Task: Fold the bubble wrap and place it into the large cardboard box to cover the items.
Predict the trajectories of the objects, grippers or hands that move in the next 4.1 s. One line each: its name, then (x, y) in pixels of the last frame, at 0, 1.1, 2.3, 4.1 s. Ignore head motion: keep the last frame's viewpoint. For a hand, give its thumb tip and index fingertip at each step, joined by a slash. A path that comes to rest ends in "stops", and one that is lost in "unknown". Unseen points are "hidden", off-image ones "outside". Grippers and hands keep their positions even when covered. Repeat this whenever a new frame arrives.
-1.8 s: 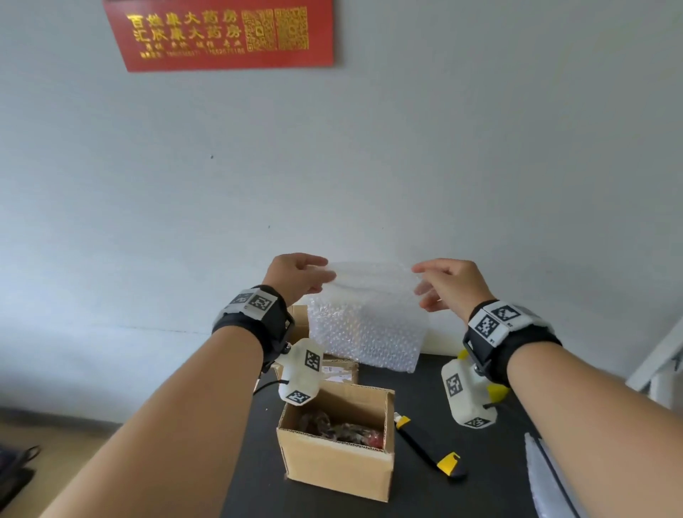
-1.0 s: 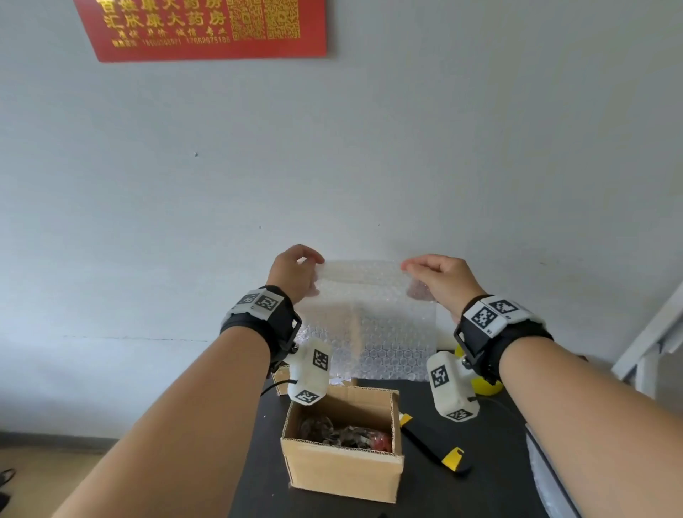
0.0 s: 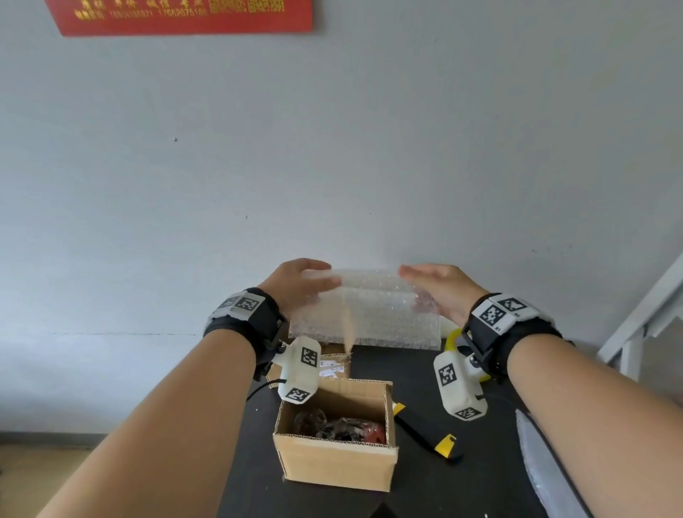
bubble wrap sheet: (366, 309) (330, 325) (308, 379) (329, 412)
open cardboard box with items: (337, 434) (337, 434) (337, 434) (325, 423)
left hand: (337, 278)/(332, 270) (305, 317)/(299, 311) (295, 398)/(287, 394) (297, 394)/(301, 401)
right hand: (389, 273)/(397, 272) (369, 336)/(369, 329) (321, 374)/(320, 374) (349, 425)/(353, 418)

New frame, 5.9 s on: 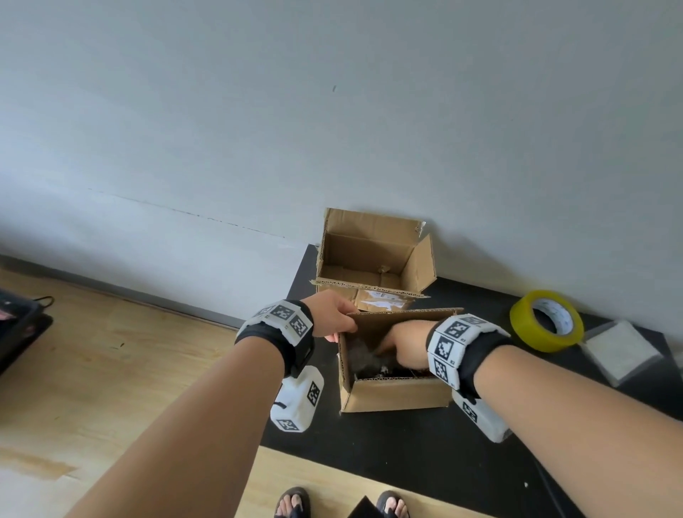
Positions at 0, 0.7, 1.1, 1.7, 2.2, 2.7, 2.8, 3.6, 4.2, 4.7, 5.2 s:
bubble wrap sheet: (363, 356) (371, 360) (405, 367) stops
bubble wrap sheet: (676, 466) (676, 466) (676, 466) (676, 466) (676, 486) outside outside (582, 301) (545, 274) (523, 274) (532, 268)
open cardboard box with items: (397, 361) (399, 367) (405, 375) stops
left hand: (354, 324)/(364, 328) (367, 324)/(366, 318) (441, 338)/(435, 326) (542, 356)/(551, 362) (540, 360)/(545, 367) (563, 345)/(563, 351) (571, 339)/(570, 330) (538, 218)/(533, 227) (492, 240)/(477, 176) (488, 225)/(471, 177) (520, 228)/(493, 176)
right hand: (396, 353)/(379, 350) (401, 361)/(378, 353) (512, 347)/(513, 363) (645, 429)/(650, 460) (583, 466)/(602, 449) (653, 391)/(644, 382) (653, 353)/(642, 349) (645, 239)/(682, 217) (609, 237)/(613, 191) (583, 246)/(582, 241) (602, 197)/(619, 197)

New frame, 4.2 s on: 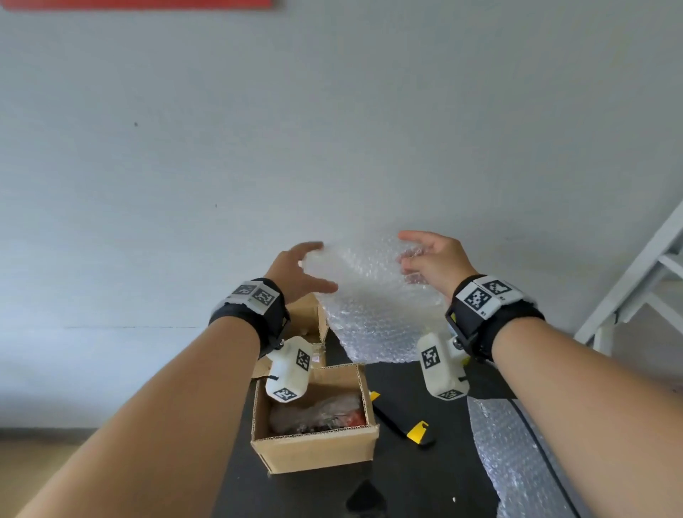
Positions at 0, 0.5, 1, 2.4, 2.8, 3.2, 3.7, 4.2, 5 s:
bubble wrap sheet: (374, 299) (358, 303) (367, 297) (337, 277) (340, 265) (343, 267) (351, 262) (337, 265) (301, 309)
left hand: (335, 284)/(320, 243) (326, 274)/(314, 245) (346, 271)/(331, 240) (320, 259)/(318, 239) (308, 245)/(296, 256) (314, 261)/(302, 259) (320, 264)/(311, 262) (283, 259)/(298, 260) (268, 362)/(271, 350)
right hand: (404, 263)/(399, 234) (391, 273)/(395, 270) (386, 239)/(419, 235) (373, 270)/(369, 243) (373, 244)/(383, 243) (361, 264)/(382, 255) (376, 264)/(384, 257) (395, 271)/(380, 263) (306, 329)/(304, 313)

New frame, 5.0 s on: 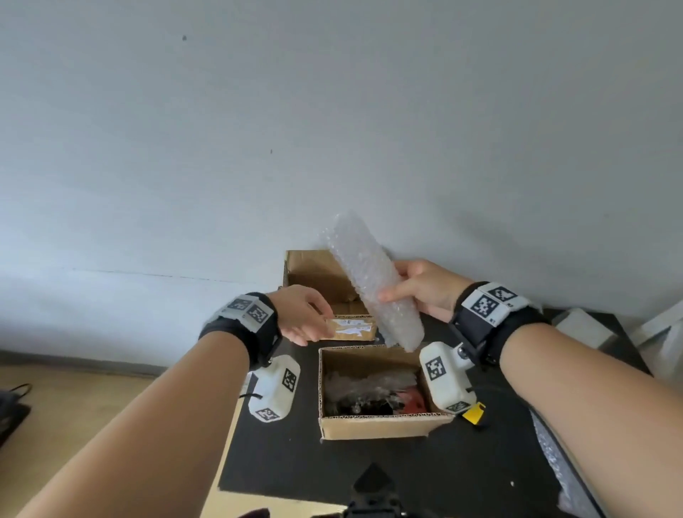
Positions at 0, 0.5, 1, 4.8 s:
bubble wrap sheet: (375, 281) (359, 393) (361, 395) hidden
open cardboard box with items: (379, 393) (375, 391) (378, 392) (405, 397)
left hand: (334, 335)/(333, 320) (329, 357)/(333, 345) (332, 350)/(332, 357) (363, 357)/(362, 368)
right hand: (378, 303)/(372, 283) (389, 393)/(386, 389) (395, 398)/(394, 395) unknown

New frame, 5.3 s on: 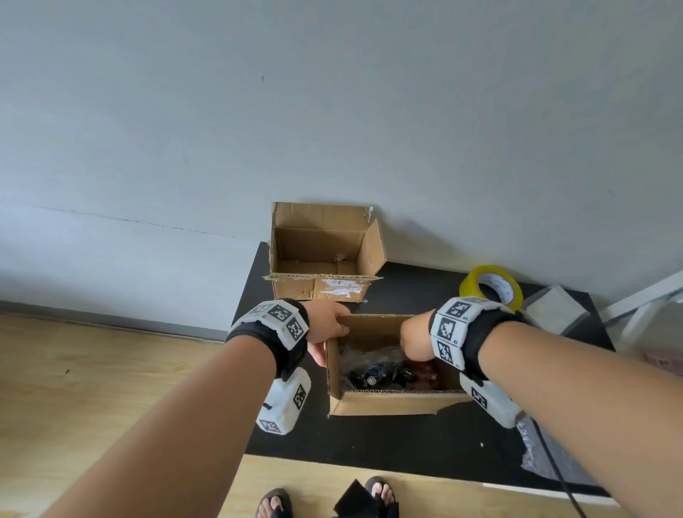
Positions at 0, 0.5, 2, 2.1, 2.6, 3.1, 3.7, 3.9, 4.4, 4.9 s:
bubble wrap sheet: (566, 443) (566, 443) (611, 413) (605, 412) (604, 417) (585, 370) (579, 263) (581, 277) (543, 281) (555, 281)
left hand: (349, 328)/(352, 335) (344, 332)/(349, 336) (426, 317)/(421, 321) (430, 319)/(423, 321) (428, 315)/(425, 314) (496, 313)/(480, 285) (430, 206)/(446, 195) (420, 209)/(437, 199) (412, 247)/(413, 211) (411, 242)/(401, 236)

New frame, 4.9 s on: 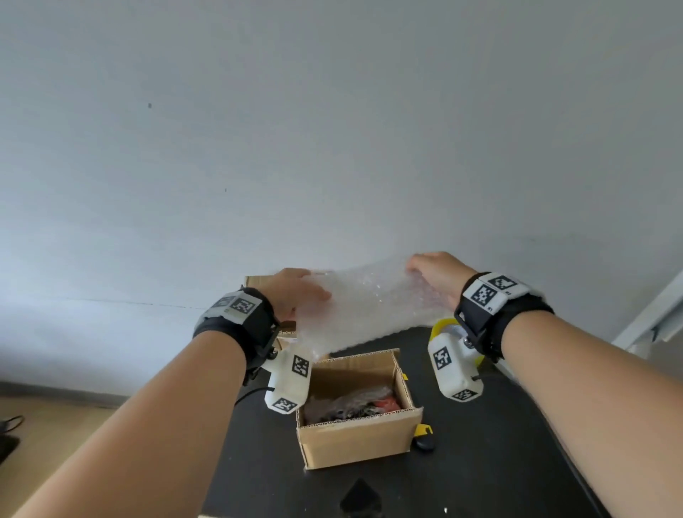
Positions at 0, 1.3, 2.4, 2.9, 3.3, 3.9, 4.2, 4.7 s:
bubble wrap sheet: (368, 304) (357, 384) (354, 404) (352, 412) (349, 409) (354, 410) (354, 417) (357, 416)
left hand: (326, 294)/(325, 290) (325, 397)/(329, 382) (328, 388)/(331, 384) (331, 387)/(330, 391) (322, 389)/(324, 390) (329, 397)/(333, 391) (336, 392)/(339, 393) (332, 392)/(334, 394)
right hand: (401, 268)/(404, 278) (382, 361)/(370, 348) (372, 389)/(369, 383) (366, 392)/(362, 381) (377, 388)/(371, 384) (377, 398)/(381, 405) (371, 398)/(375, 404) (374, 392)/(374, 395)

